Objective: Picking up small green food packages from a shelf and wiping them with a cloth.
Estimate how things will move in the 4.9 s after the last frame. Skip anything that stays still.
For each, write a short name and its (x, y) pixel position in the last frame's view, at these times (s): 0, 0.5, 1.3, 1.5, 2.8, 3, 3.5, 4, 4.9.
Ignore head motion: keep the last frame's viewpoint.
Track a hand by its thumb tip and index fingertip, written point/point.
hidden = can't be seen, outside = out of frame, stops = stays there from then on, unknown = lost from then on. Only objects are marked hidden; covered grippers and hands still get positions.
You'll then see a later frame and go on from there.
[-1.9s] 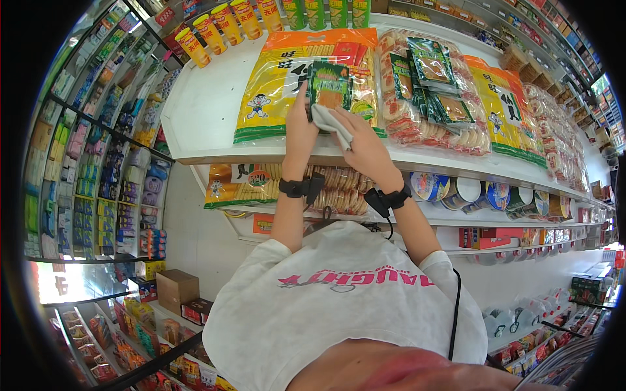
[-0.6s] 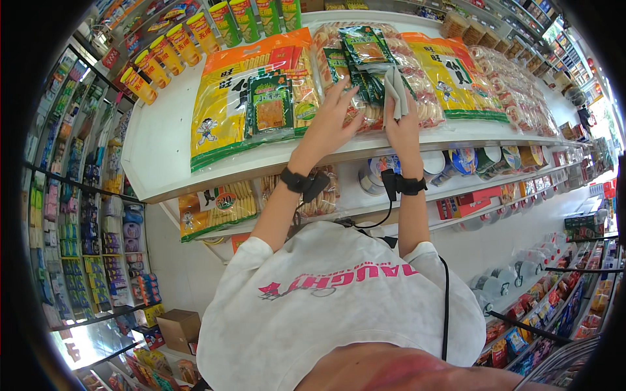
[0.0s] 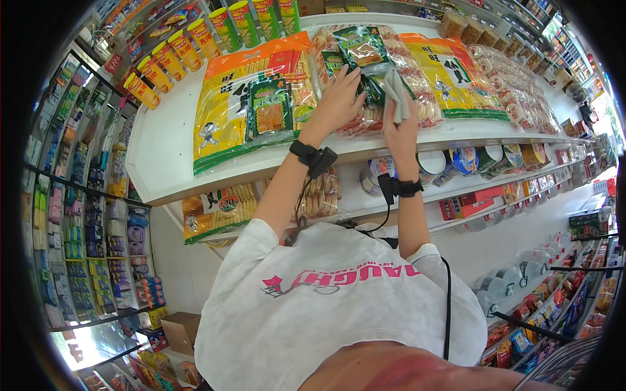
grey-white cloth: (396, 94) (389, 97) (372, 116) (348, 110) (327, 112) (320, 122) (342, 113) (346, 114) (303, 117)
small green snack packet: (336, 66) (337, 80) (339, 93) (317, 89) (325, 147) (319, 156) (311, 141) (310, 138) (310, 135)
left hand: (364, 92)/(360, 73) (339, 96)/(336, 77) (337, 132)/(343, 120) (315, 122)/(306, 95) (331, 146)/(333, 130) (331, 154)/(335, 134) (305, 127)/(301, 116) (304, 126)/(300, 120) (286, 131)/(312, 117)
right hand: (391, 102)/(399, 88) (385, 100)/(388, 91) (367, 113)/(360, 104) (340, 126)/(339, 107) (324, 113)/(318, 97) (320, 120)/(317, 108) (342, 110)/(333, 104) (340, 110)/(336, 103) (299, 134)/(296, 102)

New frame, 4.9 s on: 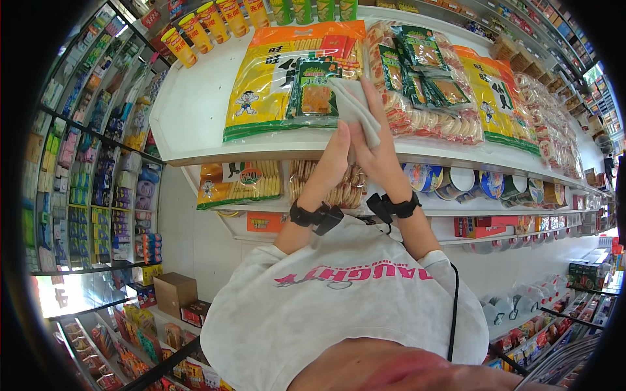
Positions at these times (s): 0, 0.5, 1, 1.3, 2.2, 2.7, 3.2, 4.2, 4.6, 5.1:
grey-white cloth: (356, 108) (375, 105) (394, 103) (337, 128) (350, 123) (372, 124) (400, 112) (350, 121) (330, 128) (411, 110)
small green snack packet: (356, 127) (357, 125) (370, 123) (320, 89) (322, 91) (312, 94) (327, 97) (329, 81) (317, 87) (320, 91)
left hand: (335, 118)/(361, 108) (369, 145)/(374, 123) (368, 136)/(373, 126) (315, 104)/(326, 96) (331, 115)/(336, 113) (312, 102)/(318, 99) (332, 118)/(332, 109) (338, 119)/(337, 110) (314, 125)/(315, 97) (315, 111)/(313, 96)
right hand: (348, 123)/(352, 91) (373, 108)/(378, 85) (381, 109)/(382, 92) (343, 146)/(331, 113) (350, 125)/(350, 101) (367, 122)/(368, 111) (400, 109)/(395, 105) (353, 130)/(355, 101) (344, 144)/(332, 115) (397, 118)/(406, 92)

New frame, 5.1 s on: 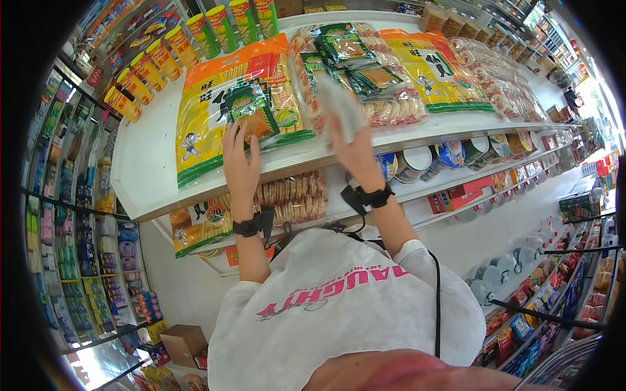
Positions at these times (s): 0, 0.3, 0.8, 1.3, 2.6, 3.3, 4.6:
grey-white cloth: (340, 108) (377, 94) (379, 93) (416, 112) (297, 108) (315, 111) (348, 103)
small green snack packet: (378, 78) (378, 78) (367, 82) (357, 86) (285, 126) (310, 139) (314, 131)
left hand: (252, 136)/(247, 122) (302, 134)/(301, 120) (363, 119)/(364, 91) (345, 105)/(346, 96) (264, 126)/(288, 101) (317, 140)/(314, 115) (301, 129)/(288, 108)
right hand: (329, 119)/(331, 91) (372, 104)/(384, 78) (374, 104)/(378, 79) (418, 111)/(413, 105) (294, 121)/(297, 86) (312, 115)/(305, 88) (340, 107)/(336, 95)

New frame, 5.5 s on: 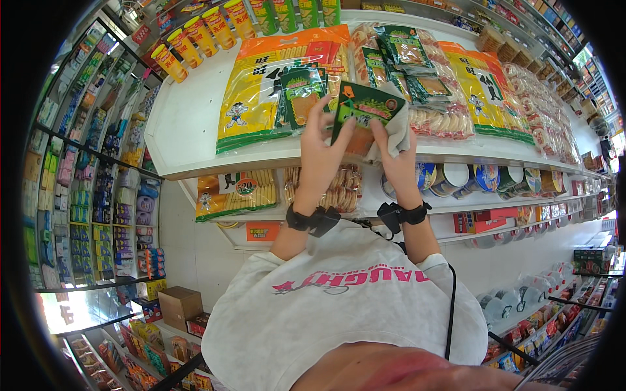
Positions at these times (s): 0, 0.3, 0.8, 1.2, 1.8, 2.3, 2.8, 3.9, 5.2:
grey-white cloth: (396, 130) (353, 128) (330, 131) (360, 131) (287, 131) (255, 147) (296, 109) (428, 93) (427, 101)
small green snack packet: (364, 119) (335, 108) (302, 98) (309, 106) (268, 97) (232, 113) (236, 108) stops
small green snack packet: (430, 88) (430, 88) (430, 88) (430, 88) (430, 88) (430, 88) (430, 88) hidden (412, 88)
left hand: (350, 119)/(334, 94) (351, 128)/(358, 111) (293, 113)/(322, 100) (317, 116)/(315, 106) (281, 123)/(286, 114) (232, 121)/(212, 110) (241, 120)/(234, 110) (394, 90)/(401, 71) (408, 125)/(408, 114)
right hand: (377, 122)/(380, 109) (357, 128)/(347, 103) (328, 149)/(322, 115) (353, 128)/(352, 121) (304, 136)/(291, 108) (274, 158)/(255, 140) (299, 128)/(300, 104) (422, 99)/(437, 86) (427, 109)/(437, 92)

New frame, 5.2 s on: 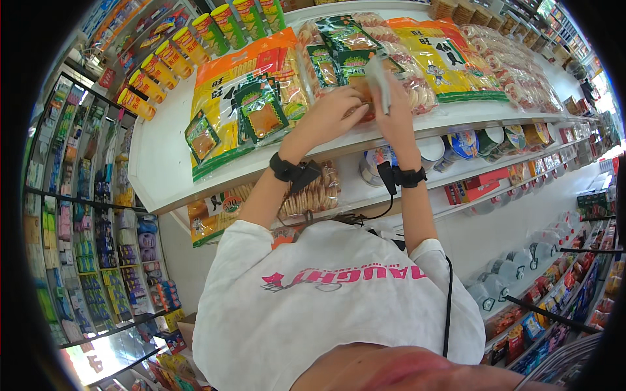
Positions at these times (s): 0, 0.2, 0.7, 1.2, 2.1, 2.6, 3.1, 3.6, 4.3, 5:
grey-white cloth: (379, 83) (367, 96) (402, 89) (288, 137) (300, 135) (341, 121) (338, 131) (280, 149) (289, 141) (301, 123)
small green snack packet: (358, 74) (357, 75) (355, 84) (319, 95) (314, 181) (301, 148) (304, 151) (285, 147) (258, 142) (277, 148)
left hand: (364, 112)/(362, 101) (360, 110)/(356, 84) (363, 112)/(361, 87) (248, 109)/(291, 94) (305, 146)/(306, 127) (287, 139)/(292, 128) (296, 141)/(280, 126) (255, 151)/(284, 128) (235, 135)/(251, 117) (274, 135)/(288, 131)
right hand: (380, 91)/(387, 71) (367, 104)/(369, 79) (404, 93)/(396, 89) (294, 154)/(278, 125) (300, 140)/(297, 119) (343, 109)/(329, 105) (321, 128)/(320, 122) (279, 165)/(271, 128) (281, 157)/(275, 126) (302, 130)/(300, 112)

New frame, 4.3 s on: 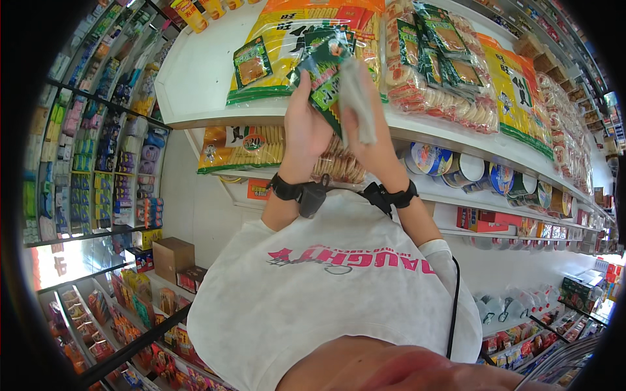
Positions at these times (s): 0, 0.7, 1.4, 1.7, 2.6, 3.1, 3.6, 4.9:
grey-white cloth: (357, 100) (373, 88) (326, 103) (361, 95) (339, 76) (366, 83) (387, 71) (462, 67)
small green snack packet: (328, 86) (341, 102) (301, 74) (286, 83) (333, 55) hidden hidden (351, 48)
left hand: (301, 70)/(324, 59) (341, 87)/(353, 90) (294, 75)/(317, 71) (290, 77)/(293, 67) (322, 66)/(311, 46) (328, 197)/(319, 182) (271, 260)/(246, 226) (442, 62)/(453, 51)
right hand: (341, 112)/(350, 78) (372, 95)/(376, 77) (340, 124)/(321, 96) (360, 105)/(356, 88) (350, 92)/(345, 60) (358, 80)/(360, 65) (386, 76)/(391, 70) (459, 70)/(464, 60)

